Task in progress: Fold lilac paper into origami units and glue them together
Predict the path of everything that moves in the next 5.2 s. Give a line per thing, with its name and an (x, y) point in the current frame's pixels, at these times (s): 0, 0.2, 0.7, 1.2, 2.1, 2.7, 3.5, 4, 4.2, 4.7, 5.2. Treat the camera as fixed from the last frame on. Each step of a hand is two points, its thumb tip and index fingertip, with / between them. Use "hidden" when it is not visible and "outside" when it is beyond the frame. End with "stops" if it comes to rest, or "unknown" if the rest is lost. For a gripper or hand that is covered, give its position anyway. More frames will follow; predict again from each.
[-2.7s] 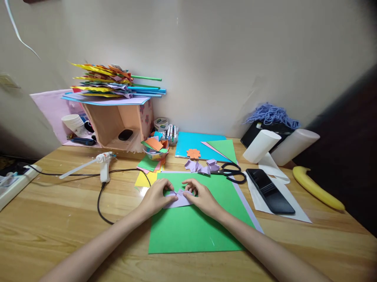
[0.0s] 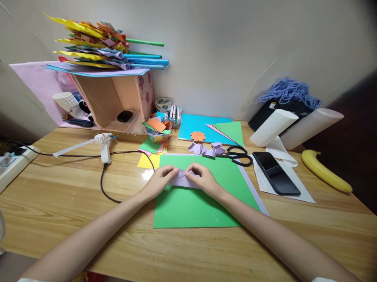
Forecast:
folded lilac paper origami unit: (183, 179) (184, 182) (184, 188) (182, 194) (183, 193) (184, 186) (198, 185) (215, 184) stops
left hand: (180, 171)/(180, 176) (179, 171)/(176, 182) (180, 180)/(179, 185) (181, 190)/(179, 190) (181, 184)/(179, 188) (183, 181)/(181, 182) (196, 179)/(190, 183) (211, 177)/(205, 180) stops
right hand: (185, 173)/(187, 176) (185, 174)/(188, 177) (184, 180)/(186, 182) (183, 186)/(185, 187) (182, 184)/(185, 186) (185, 179)/(188, 181) (200, 166)/(199, 167) (265, 173)/(284, 161) (260, 172)/(279, 159) (276, 172)/(282, 171) (273, 176)/(283, 171)

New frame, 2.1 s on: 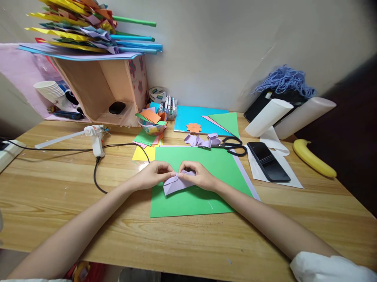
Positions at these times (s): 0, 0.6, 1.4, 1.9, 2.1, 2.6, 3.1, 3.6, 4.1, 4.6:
folded lilac paper origami unit: (178, 183) (179, 177) (194, 175) (211, 174) (210, 174) (210, 175) (211, 176) (211, 175) (209, 186) (214, 193)
left hand: (177, 175)/(174, 179) (178, 172)/(176, 173) (191, 169)/(186, 173) (206, 167)/(200, 170) (205, 167)/(200, 171) (206, 168)/(201, 172) (206, 168)/(201, 172) (207, 168)/(202, 172) (206, 174)/(202, 177) (212, 181)/(207, 185)
right hand: (178, 175)/(180, 177) (180, 170)/(183, 172) (195, 156)/(194, 158) (257, 162)/(276, 150) (254, 161)/(271, 149) (268, 160)/(274, 160) (265, 164)/(274, 159) (274, 157)/(277, 162) (241, 161)/(237, 162) (212, 181)/(213, 183)

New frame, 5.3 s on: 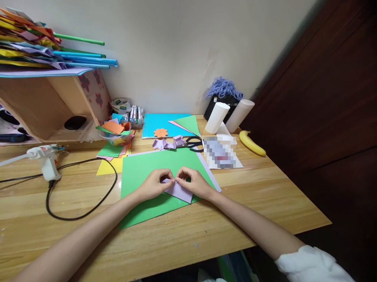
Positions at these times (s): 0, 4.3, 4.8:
folded lilac paper origami unit: (178, 190) (175, 175) (175, 175)
right hand: (177, 180)/(177, 181) (184, 173)/(180, 163) unknown

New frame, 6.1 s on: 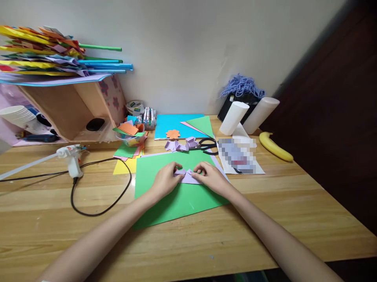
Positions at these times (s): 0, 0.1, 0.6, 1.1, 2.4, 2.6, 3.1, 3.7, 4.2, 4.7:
folded lilac paper origami unit: (188, 177) (187, 177) (184, 177) (185, 181) (185, 187) stops
left hand: (183, 175)/(182, 168) (182, 174)/(183, 169) (187, 174)/(185, 172) (188, 175)/(185, 178) (187, 181)/(185, 184) stops
right hand: (192, 174)/(194, 172) (191, 174)/(193, 173) (189, 174)/(194, 175) (191, 175)/(191, 178) (191, 182)/(190, 183) (191, 181)/(190, 185) (189, 181)/(190, 184) stops

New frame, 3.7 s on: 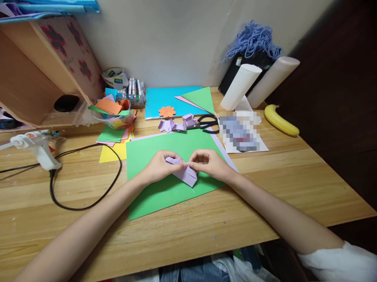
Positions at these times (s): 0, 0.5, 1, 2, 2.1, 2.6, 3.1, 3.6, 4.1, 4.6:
folded lilac paper origami unit: (183, 172) (184, 172) (184, 171) (185, 162) (186, 164) (189, 167) (188, 175) (186, 177) (187, 175) (186, 173)
left hand: (186, 165)/(183, 168) (186, 165)/(183, 168) (186, 165)/(183, 167) (186, 156)/(183, 157) (186, 156)/(183, 158) (185, 155)/(179, 168) (185, 168)/(185, 170) (184, 170)/(183, 170) (184, 167)/(182, 170) (181, 165)/(182, 168)
right hand: (187, 167)/(191, 166) (188, 167)/(191, 166) (188, 167)/(191, 166) (189, 160)/(193, 160) (189, 159)/(192, 158) (189, 161)/(191, 161) (188, 167)/(190, 168) (187, 168)/(188, 170) (188, 168)/(189, 168) (188, 166)/(189, 166)

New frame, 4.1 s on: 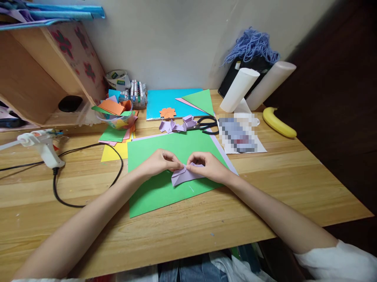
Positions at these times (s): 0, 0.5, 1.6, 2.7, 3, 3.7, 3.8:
folded lilac paper origami unit: (186, 175) (186, 172) (190, 173) (185, 165) stops
left hand: (183, 166)/(182, 170) (181, 165)/(182, 167) (192, 161)/(187, 169) (187, 154)/(185, 160) stops
right hand: (187, 167)/(188, 168) (188, 165)/(189, 166) (190, 157)/(187, 153) (192, 160)/(180, 150) (193, 159)/(183, 151) (199, 159)/(187, 158) (199, 159)/(187, 158)

